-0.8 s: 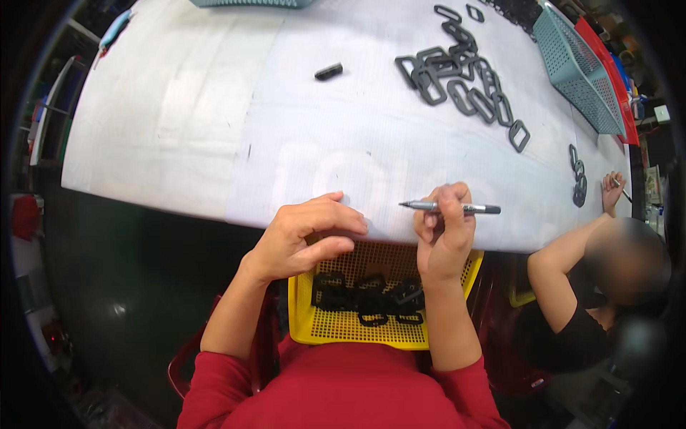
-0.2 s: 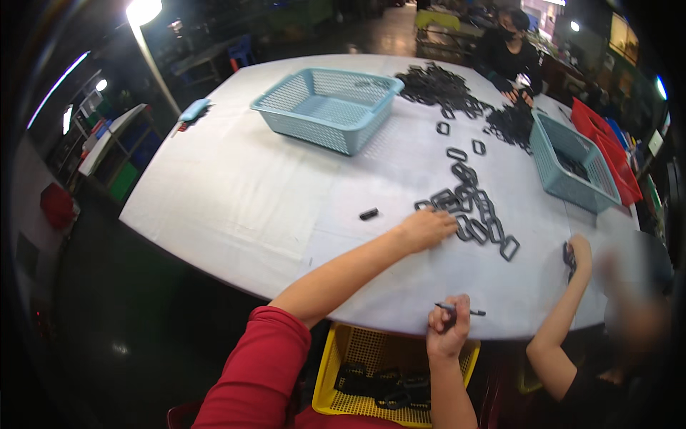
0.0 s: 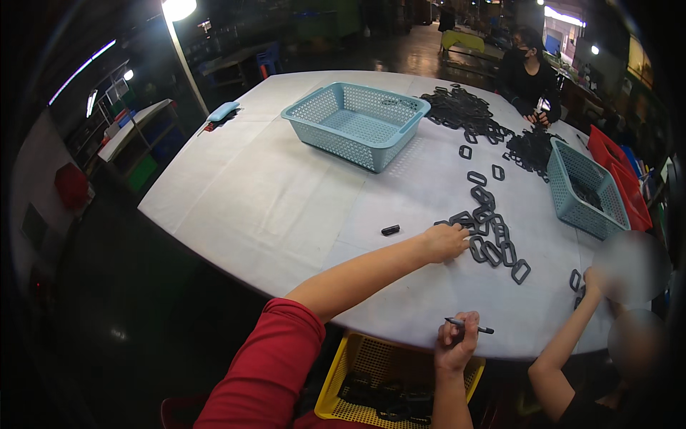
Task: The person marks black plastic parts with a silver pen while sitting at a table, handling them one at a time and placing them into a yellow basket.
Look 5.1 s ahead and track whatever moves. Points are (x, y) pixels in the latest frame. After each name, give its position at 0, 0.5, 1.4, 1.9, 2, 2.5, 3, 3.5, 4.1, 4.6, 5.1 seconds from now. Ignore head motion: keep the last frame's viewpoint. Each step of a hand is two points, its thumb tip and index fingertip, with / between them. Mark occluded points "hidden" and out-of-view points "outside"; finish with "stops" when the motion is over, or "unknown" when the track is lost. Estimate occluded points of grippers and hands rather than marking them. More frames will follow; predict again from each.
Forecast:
silver marker pen: (469, 326) (472, 324) (470, 318) (480, 319) (481, 321) (470, 325) (372, 305) (341, 327) (387, 316) (439, 326) (470, 251)
black pen cap: (390, 230) (390, 230) (404, 261) (412, 282) (417, 291) (424, 311) (348, 308) (354, 317) (361, 327) (416, 318) hidden
black plastic buckle: (432, 263) (422, 275) (430, 293) (430, 293) (430, 293) (430, 293) (430, 293) (430, 293) (430, 293) (430, 293) hidden
yellow plastic basket: (394, 384) (394, 384) (394, 384) (394, 384) (394, 384) (394, 384) (394, 384) (405, 392) (632, 205) (599, 152) (591, 95)
bunch of black plastic buckles: (388, 398) (388, 398) (388, 398) (388, 398) (388, 398) (388, 398) (388, 398) (397, 403) (624, 232) (582, 168) (583, 145)
left hand: (450, 251)/(458, 247) (419, 292)/(432, 261) (397, 248)/(401, 228) (412, 290)/(418, 279) (415, 298)/(423, 285) (424, 319)/(434, 306) (353, 316)/(354, 306) (329, 344)/(331, 332) (377, 328)/(383, 320) (420, 327)/(425, 320) (459, 260)/(462, 256)
right hand: (474, 315)/(467, 325) (477, 312)/(468, 322) (466, 306)/(470, 307) (466, 308)/(473, 312) (465, 308)/(473, 315) (446, 316)/(455, 319) (484, 354)/(518, 337) (455, 407)/(462, 387) unknown

